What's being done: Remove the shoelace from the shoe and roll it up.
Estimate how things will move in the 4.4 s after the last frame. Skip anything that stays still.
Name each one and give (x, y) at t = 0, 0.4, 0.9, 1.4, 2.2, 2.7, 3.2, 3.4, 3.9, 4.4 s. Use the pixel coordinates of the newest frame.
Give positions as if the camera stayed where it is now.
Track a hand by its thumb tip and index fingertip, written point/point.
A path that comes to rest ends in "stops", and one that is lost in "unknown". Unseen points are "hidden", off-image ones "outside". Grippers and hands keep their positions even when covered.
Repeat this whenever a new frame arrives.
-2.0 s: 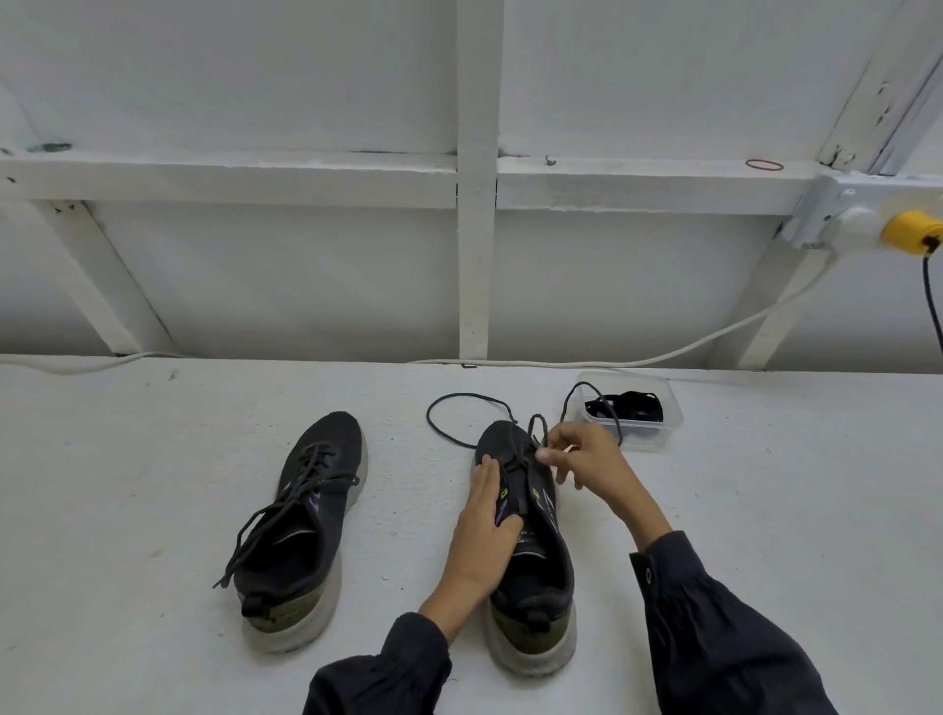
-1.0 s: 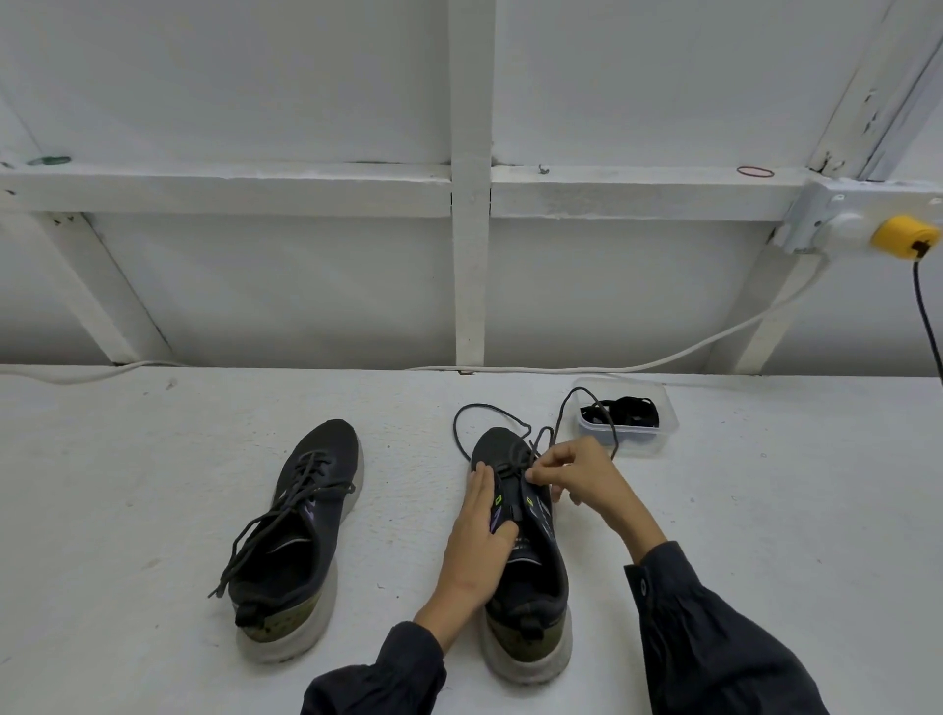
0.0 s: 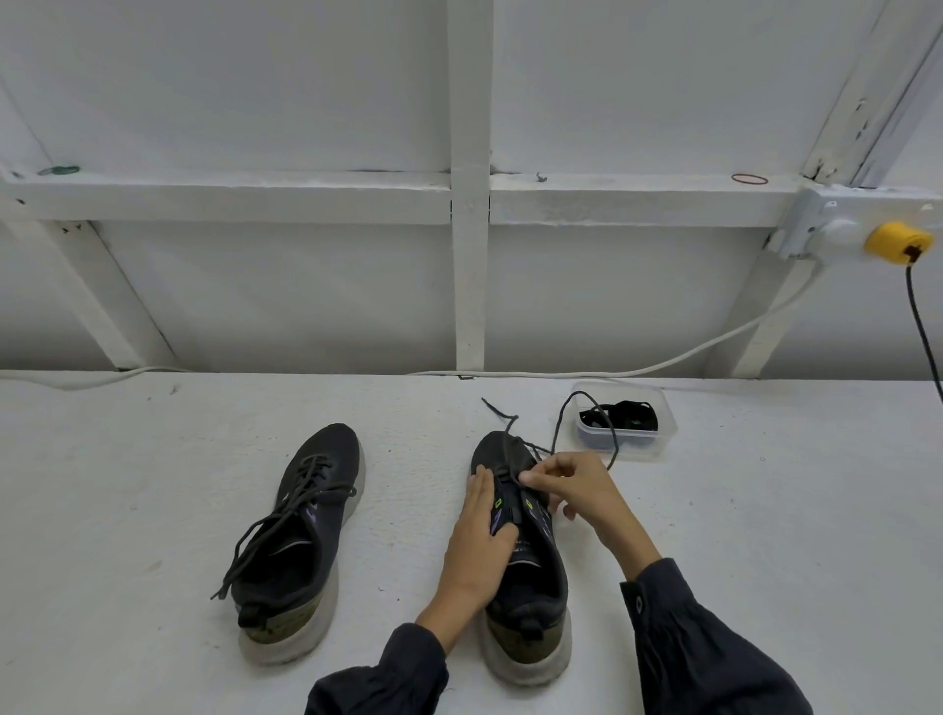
dark shoelace: (530, 453) (532, 455) (556, 443) (558, 443) (564, 438) (566, 439) (568, 456) (571, 458) (555, 454) (548, 455)
left hand: (505, 522)/(488, 461) (506, 521)/(488, 460) (505, 521)/(487, 461) (505, 522)/(487, 462) (504, 523)/(487, 462) (503, 523)/(485, 462) (491, 481)/(495, 470) (494, 472)/(494, 474) (495, 446)/(483, 448) (490, 442)/(483, 453)
right hand: (520, 476)/(530, 483) (530, 484)/(529, 478) (529, 466)/(539, 469) (540, 449)/(548, 459) (549, 447)/(551, 453) (536, 463)/(539, 469) (531, 476)/(532, 484) (508, 500)/(510, 470) (519, 506)/(526, 468) (516, 507)/(520, 473)

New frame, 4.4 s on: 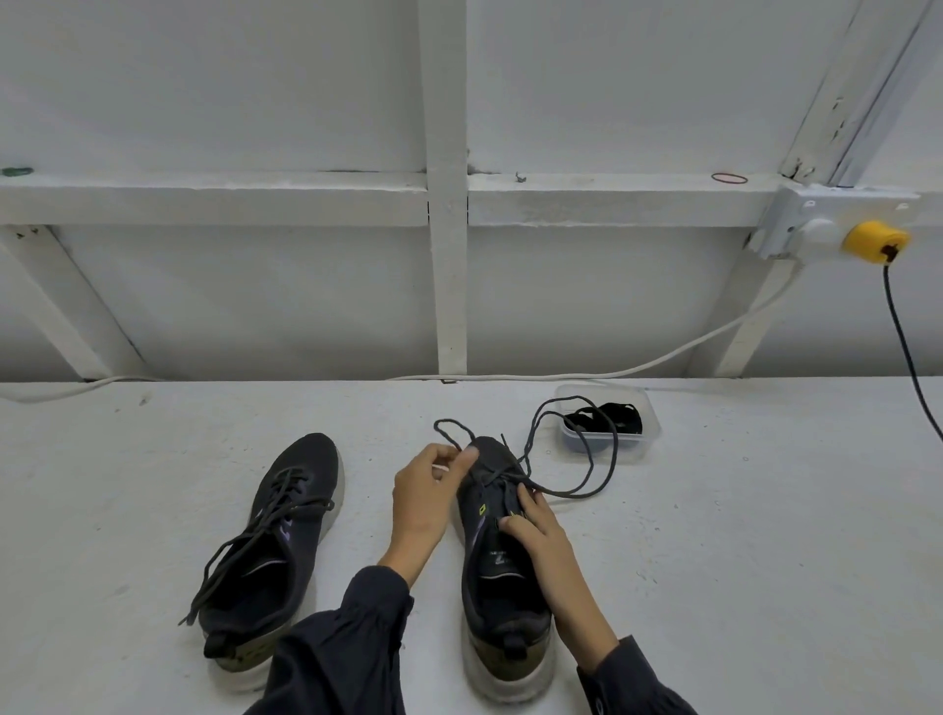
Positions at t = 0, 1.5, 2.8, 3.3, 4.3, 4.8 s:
dark shoelace: (530, 463) (526, 475) (494, 469) (484, 454) (473, 451) (455, 450)
left hand: (471, 451)/(465, 461) (438, 413)/(435, 427) (484, 472)/(474, 478) (432, 430)/(433, 436) (497, 443)/(524, 467) (477, 444)/(512, 452)
right hand: (499, 517)/(502, 481) (492, 511)/(499, 482) (501, 521)/(496, 497) (496, 514)/(509, 483) (480, 465)/(478, 474) (470, 440)/(484, 423)

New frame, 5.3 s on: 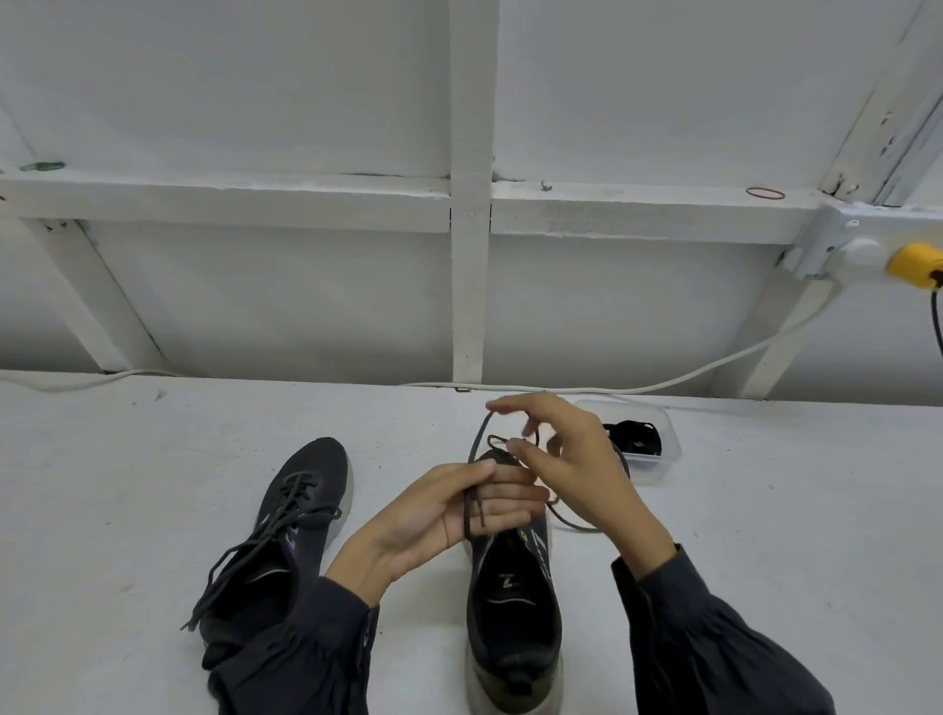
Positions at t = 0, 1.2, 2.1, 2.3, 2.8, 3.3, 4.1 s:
dark shoelace: (474, 469) (448, 507) (430, 472) (419, 472) (421, 488) (415, 456) (433, 489)
left hand: (501, 459)/(538, 473) (480, 482)/(517, 498) (425, 399)/(501, 448) (416, 406)/(486, 448) (426, 412)/(495, 496) (406, 382)/(482, 438) (435, 408)/(506, 498)
right hand: (511, 445)/(485, 414) (481, 504)/(481, 521) (418, 518)/(419, 520) (404, 551)/(415, 560) (434, 428)/(437, 440) (421, 488)/(431, 498) (452, 421)/(452, 428)

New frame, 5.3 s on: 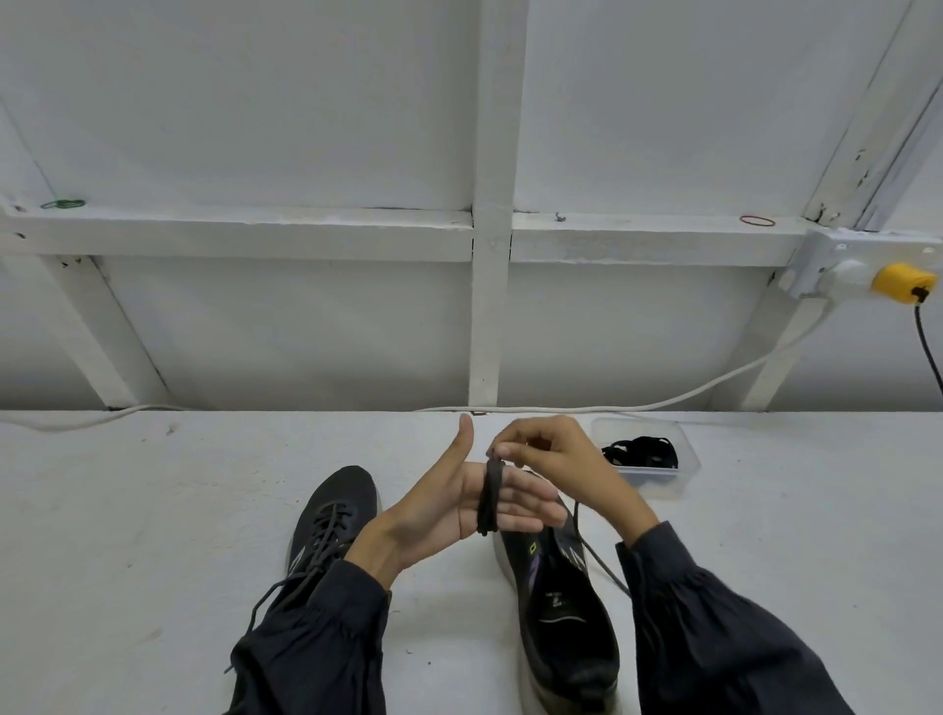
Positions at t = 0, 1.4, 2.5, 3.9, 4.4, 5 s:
dark shoelace: (491, 497) (491, 488) (507, 515) (482, 515) (490, 507) (496, 511)
left hand: (469, 415)/(554, 497) (480, 415)/(549, 481) (539, 455)/(571, 534) (522, 479)/(531, 525) (511, 449)/(537, 533) (541, 462)/(514, 516)
right hand: (494, 447)/(492, 460) (507, 501)/(511, 512) (518, 501)/(511, 481) (501, 485)/(509, 486) (516, 500)/(489, 479) (512, 473)/(514, 481)

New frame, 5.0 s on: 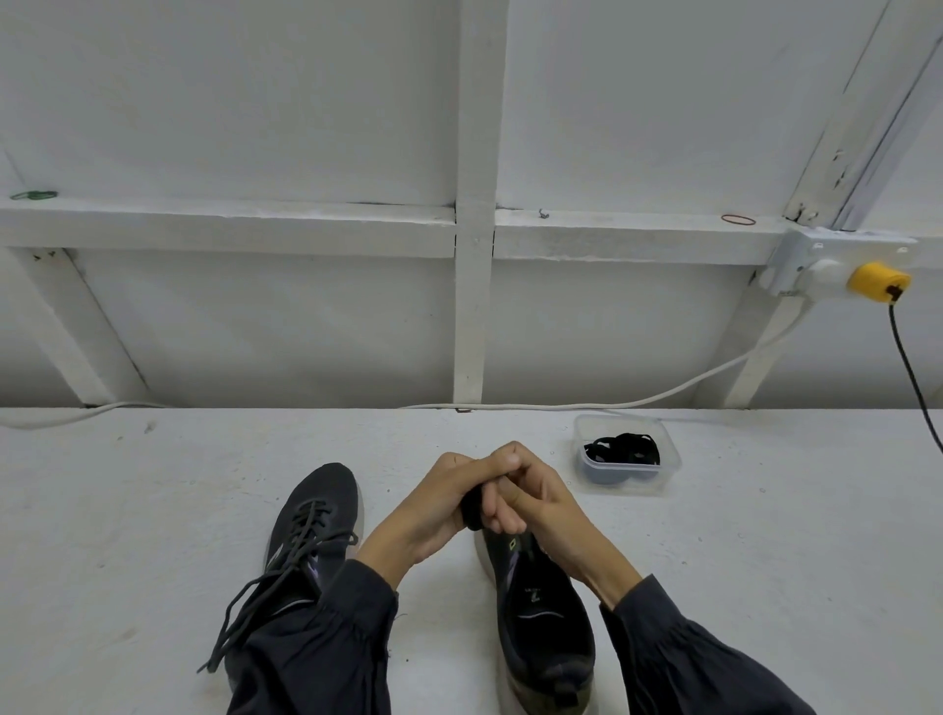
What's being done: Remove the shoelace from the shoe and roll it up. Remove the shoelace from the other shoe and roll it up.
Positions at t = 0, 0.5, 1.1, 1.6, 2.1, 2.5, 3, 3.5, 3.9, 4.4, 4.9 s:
black sneaker with grey sole: (539, 596) (539, 596) (539, 596) (539, 596) (539, 596) (539, 596) (539, 596) (539, 596) (530, 584) (570, 606) (567, 620)
dark shoelace: (473, 507) (482, 487) (489, 484) (508, 480) (583, 468) (668, 494) (690, 527) stops
left hand: (519, 458)/(491, 511) (502, 428)/(503, 489) (487, 453)/(502, 479) (500, 452)/(518, 480) (569, 454)/(574, 452) (656, 479)/(660, 488) (678, 511)/(668, 507) (606, 468)/(606, 462) (512, 535)/(498, 507) (556, 558)/(510, 525) (423, 484)/(417, 441)
right hand: (490, 469)/(492, 477) (496, 455)/(492, 455) (491, 489)/(488, 465) (512, 471)/(504, 470) (587, 457)/(576, 454) (670, 487)/(674, 486) (690, 520)/(694, 519) (690, 510)/(722, 486) (541, 512)/(543, 491) (584, 538)/(578, 507) (568, 504)/(565, 438)

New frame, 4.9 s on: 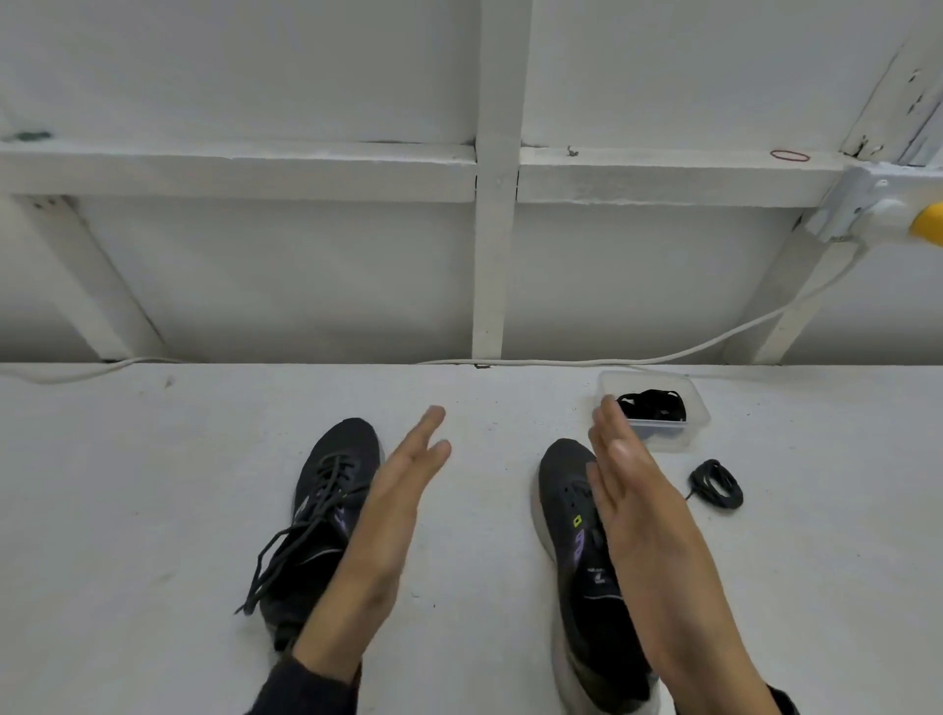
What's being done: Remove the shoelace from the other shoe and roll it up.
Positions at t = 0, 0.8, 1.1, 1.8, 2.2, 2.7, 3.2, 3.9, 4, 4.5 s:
black sneaker with grey sole: (318, 538) (331, 548) (332, 554) (326, 559) stops
dark shoelace: (312, 513) (312, 513) (312, 513) (323, 516) (322, 519) (293, 552) (323, 499) stops
left hand: (450, 441)/(441, 396) (310, 501)/(315, 463) (309, 513)/(315, 474) (301, 503)/(325, 494) (322, 508)/(325, 508) (319, 496)/(318, 501) (141, 455)/(144, 459) (311, 555)/(305, 524) (314, 552)/(305, 523) (306, 527)/(300, 523)
right hand: (611, 462)/(601, 394) (339, 487)/(360, 459) (335, 511)/(359, 468) (340, 523)/(357, 471) (334, 564)/(334, 548) (312, 560)/(294, 552) (444, 501)/(442, 493) (322, 561)/(337, 527) (324, 564)/(333, 520) (325, 537)/(324, 521)

